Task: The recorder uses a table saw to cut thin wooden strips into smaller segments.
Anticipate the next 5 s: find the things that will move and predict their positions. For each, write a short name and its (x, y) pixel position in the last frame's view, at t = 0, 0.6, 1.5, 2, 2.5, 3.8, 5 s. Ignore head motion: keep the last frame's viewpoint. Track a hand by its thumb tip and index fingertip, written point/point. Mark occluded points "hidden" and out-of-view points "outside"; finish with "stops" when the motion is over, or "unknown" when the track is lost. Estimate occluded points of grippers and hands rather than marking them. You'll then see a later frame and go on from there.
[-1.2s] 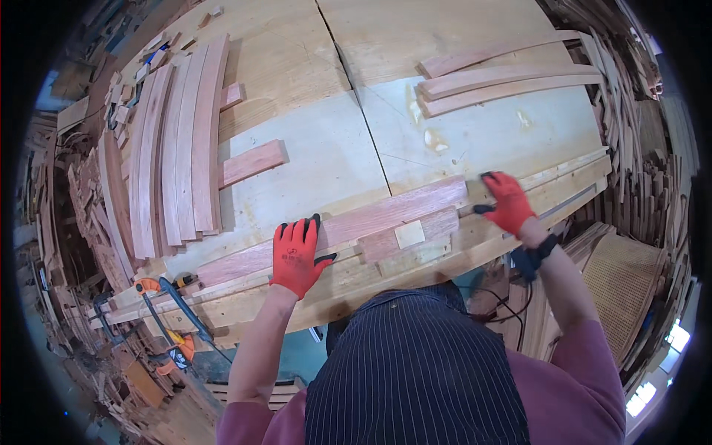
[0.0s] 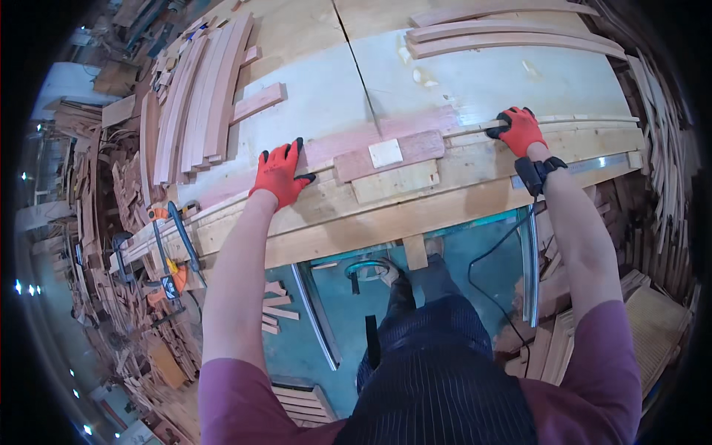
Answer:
pinkish wooden strip: (306, 158) (286, 163) (244, 134) (201, 95) (198, 91) (187, 101) (187, 101)
pair of long wooden strips: (517, 33) (517, 33) (517, 33) (517, 33) (517, 33) (517, 33) (512, 74)
plywood sliding saw table: (362, 78) (358, 80) (344, 88) (350, 75) stops
short wooden offcut: hidden (419, 129) (427, 141) (433, 142) (433, 144) outside hidden
left hand: (307, 179)/(295, 139) (311, 182)/(297, 145) (255, 143)/(249, 130) (213, 104)/(195, 100) (210, 100)/(196, 97) (341, 246)/(329, 234) (408, 126)/(373, 128)
right hand: (495, 135)/(503, 122) (492, 137)/(500, 122) (447, 137)/(447, 117) (451, 135)/(451, 117) (450, 136)/(451, 117) (492, 23)/outside (493, 97)/(486, 77)

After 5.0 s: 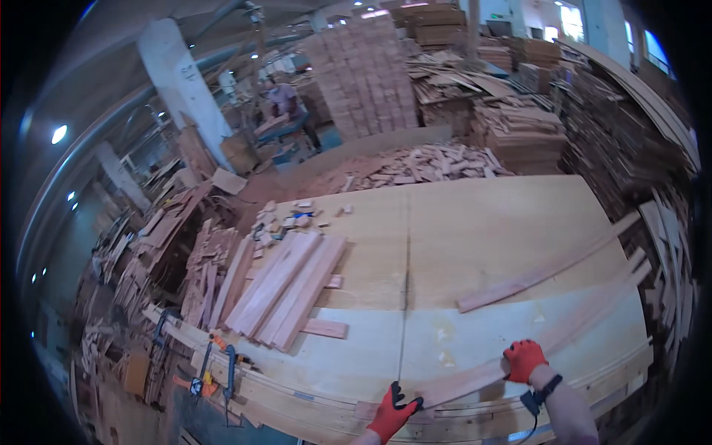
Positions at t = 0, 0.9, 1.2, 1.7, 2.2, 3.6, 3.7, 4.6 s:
pair of long wooden strips: (540, 347) (498, 375) (509, 376) (519, 382) (528, 385) (525, 357) (524, 358) (556, 378)
plywood sliding saw table: (406, 300) (406, 300) (406, 300) (424, 313) (427, 315) (414, 299) (414, 299) (421, 315)
left hand: (416, 401)/(397, 386) (351, 365)/(347, 367) (351, 376)/(345, 364) (372, 389)/(374, 375) (337, 397)/(337, 380) outside outside (388, 394)/(387, 380)
right hand: (505, 378)/(509, 358) (492, 394)/(497, 369) (487, 391)/(496, 371) (482, 403)/(496, 376) (486, 411)/(498, 378) (478, 402)/(498, 370) (477, 404)/(497, 372) (529, 387)/(532, 376)

